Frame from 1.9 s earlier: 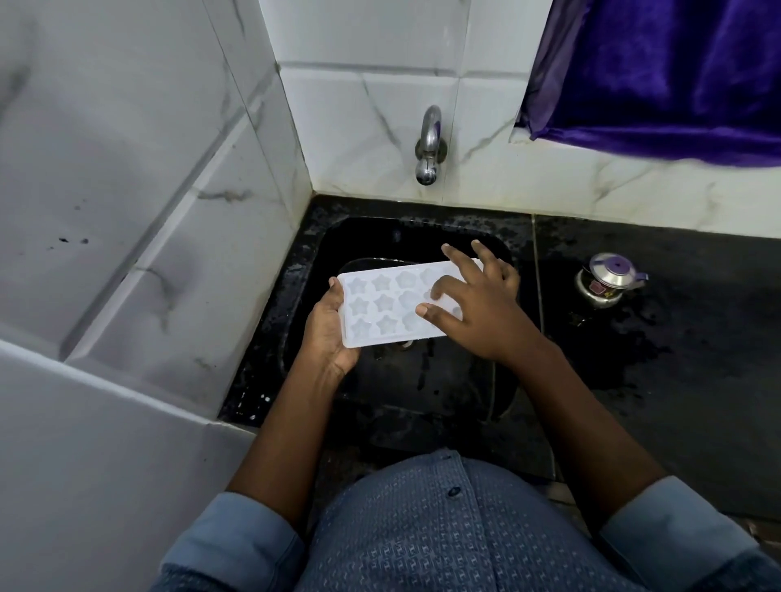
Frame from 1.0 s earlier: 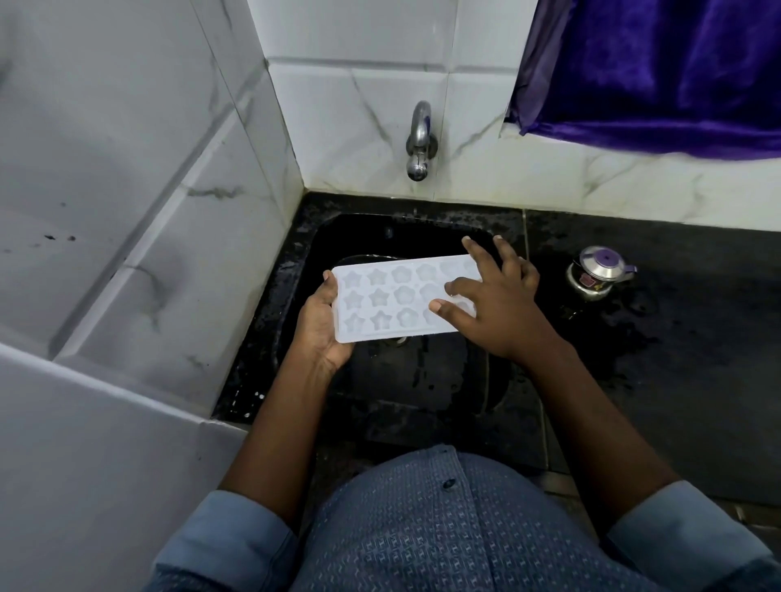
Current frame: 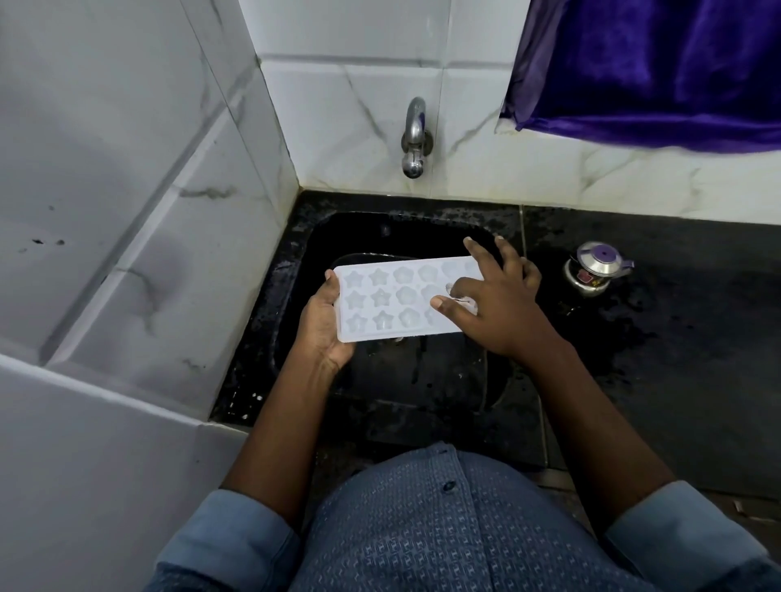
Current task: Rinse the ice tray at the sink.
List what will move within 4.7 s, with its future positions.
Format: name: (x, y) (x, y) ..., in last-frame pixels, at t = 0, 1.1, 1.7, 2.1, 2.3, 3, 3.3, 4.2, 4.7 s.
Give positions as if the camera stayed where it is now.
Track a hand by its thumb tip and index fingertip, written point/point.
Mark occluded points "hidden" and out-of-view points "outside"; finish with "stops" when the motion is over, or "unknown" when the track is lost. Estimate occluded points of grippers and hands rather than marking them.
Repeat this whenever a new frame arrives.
right hand: (437, 296)/(448, 301) (439, 298)/(448, 297) (437, 297)/(445, 297) (435, 296)/(445, 300) (437, 296)/(450, 303) (458, 292)/(468, 298) (458, 291)/(470, 299) (465, 293)/(475, 300) (467, 294)/(477, 298)

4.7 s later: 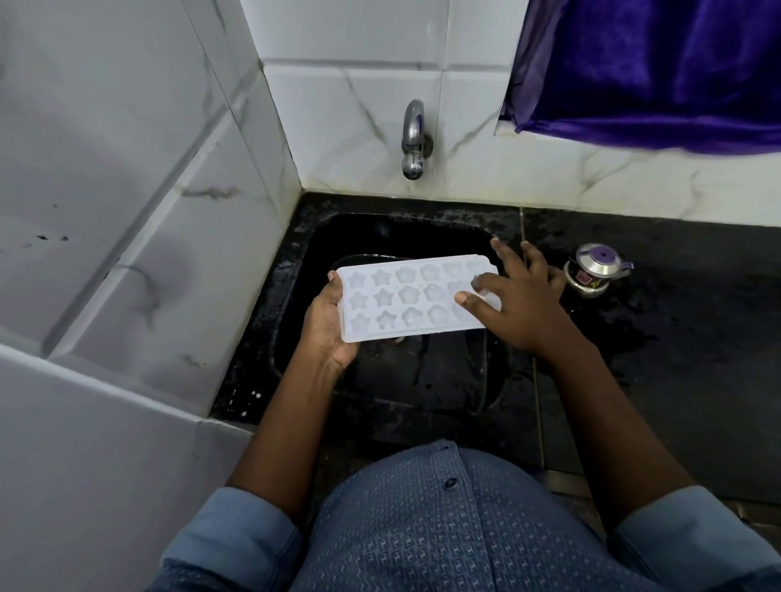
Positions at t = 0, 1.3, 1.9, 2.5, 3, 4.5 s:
right hand: (461, 293)/(472, 297) (462, 294)/(469, 299) (460, 318)/(469, 307) (455, 310)/(464, 310) (455, 308)/(464, 308) (443, 314)/(450, 309)

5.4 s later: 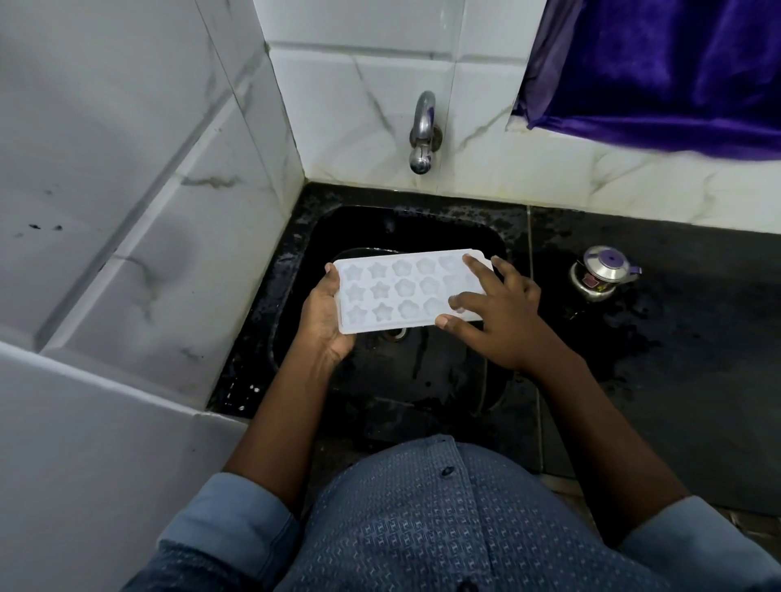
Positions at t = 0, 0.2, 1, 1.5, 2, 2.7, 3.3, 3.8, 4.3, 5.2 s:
left hand: (335, 260)/(376, 272) (335, 263)/(374, 275) (334, 268)/(374, 279) (333, 264)/(374, 275) (338, 265)/(378, 275) (340, 267)/(381, 276) (338, 269)/(377, 280) (340, 270)/(381, 282) (338, 273)/(379, 284) (330, 275)/(369, 286)
right hand: (443, 317)/(449, 317) (443, 316)/(451, 319) (442, 322)/(449, 324) (444, 319)/(450, 319) (448, 319)/(455, 319) (439, 327)/(448, 313) (428, 333)/(435, 324) (429, 327)/(436, 327) (425, 329)/(437, 335) (415, 330)/(427, 337)

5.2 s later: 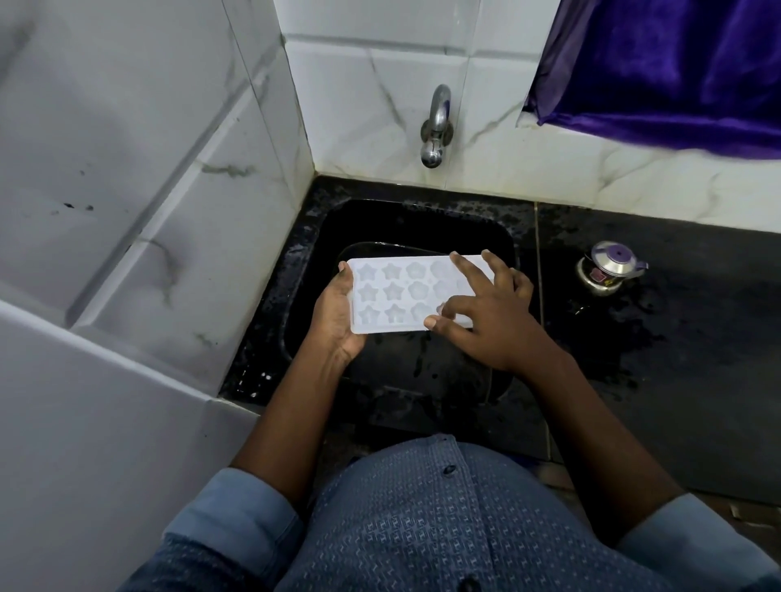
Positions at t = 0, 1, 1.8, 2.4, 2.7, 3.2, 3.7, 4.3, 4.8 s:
white plastic ice tray: (430, 293) (436, 289) (437, 290) (438, 291) (438, 288) (443, 287) (443, 286) stops
left hand: (346, 263)/(383, 275) (353, 258)/(392, 272) (353, 259)/(394, 273) (354, 258)/(394, 274) (355, 255)/(394, 270) (357, 256)/(398, 270) (359, 256)/(398, 269) (363, 258)/(404, 272) (365, 260)/(404, 275)
right hand: (430, 316)/(440, 325) (414, 326)/(421, 316) (415, 322)/(423, 320) (413, 323)/(422, 323) (413, 318)/(423, 319) (418, 315)/(425, 316) (417, 318)/(426, 317) (402, 328)/(411, 315) (396, 329)/(408, 318)

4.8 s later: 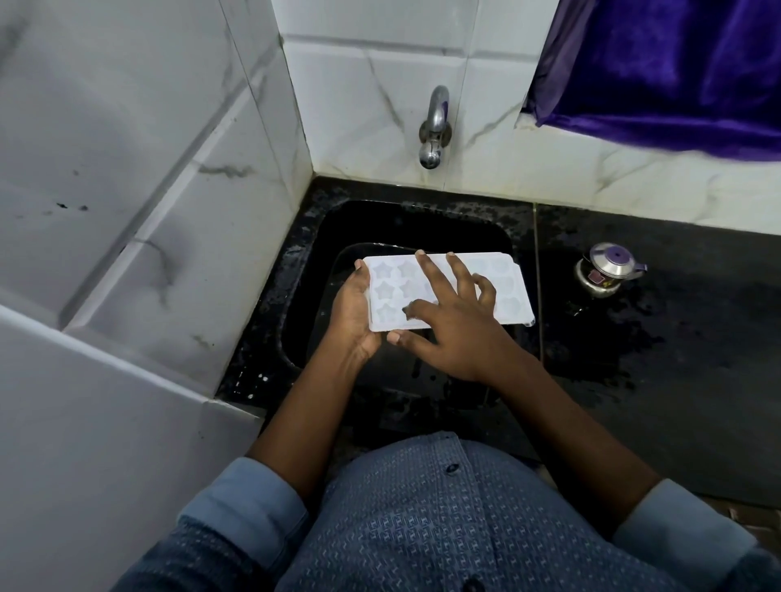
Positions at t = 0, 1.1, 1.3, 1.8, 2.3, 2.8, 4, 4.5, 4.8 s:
white plastic ice tray: (447, 290) (439, 292) (441, 294) (442, 295) (438, 291) (435, 292) (439, 297) (422, 293) (409, 290)
left hand: (363, 261)/(402, 276) (359, 263)/(400, 277) (361, 263)/(399, 279) (363, 266)/(404, 282) (355, 262)/(395, 277) (354, 263)/(396, 278) (359, 264)/(387, 275) (343, 270)/(382, 281) (330, 265)/(360, 274)
right hand: (393, 331)/(406, 319) (382, 324)/(401, 322) (383, 326)/(401, 325) (384, 327)/(402, 327) (385, 330)/(399, 320) (383, 323)/(397, 323) (357, 333)/(374, 329) (396, 292)/(400, 276) (484, 267)/(487, 283)

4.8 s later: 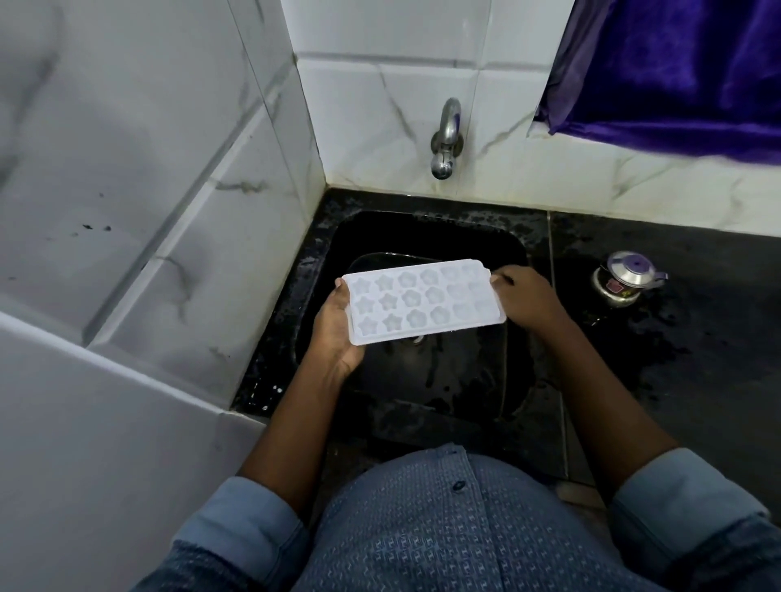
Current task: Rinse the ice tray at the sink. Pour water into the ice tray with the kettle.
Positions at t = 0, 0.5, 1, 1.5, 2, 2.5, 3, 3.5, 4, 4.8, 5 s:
white plastic ice tray: (422, 302) (424, 307) (438, 257) (443, 254) (448, 251) (441, 254) (440, 258) (421, 261) (405, 225) (425, 223) (446, 228)
left hand: (343, 278)/(373, 286) (356, 296)/(371, 300) (368, 259)/(371, 249) (357, 281)/(366, 270) (359, 276)/(370, 269) (356, 275)/(361, 269) (365, 257)/(369, 252) (361, 231)/(377, 243) (339, 208)/(365, 213) (361, 194)/(385, 207) (384, 197)/(408, 212)
right hand: (498, 278)/(501, 294) (492, 287)/(484, 293) (515, 255)/(509, 252) (530, 267)/(524, 255) (531, 268)/(521, 254) (526, 266)/(514, 256) (519, 267)/(512, 264) (471, 232)/(481, 252) (437, 165)/(435, 174) (474, 175)/(472, 198) (499, 198)/(489, 209)

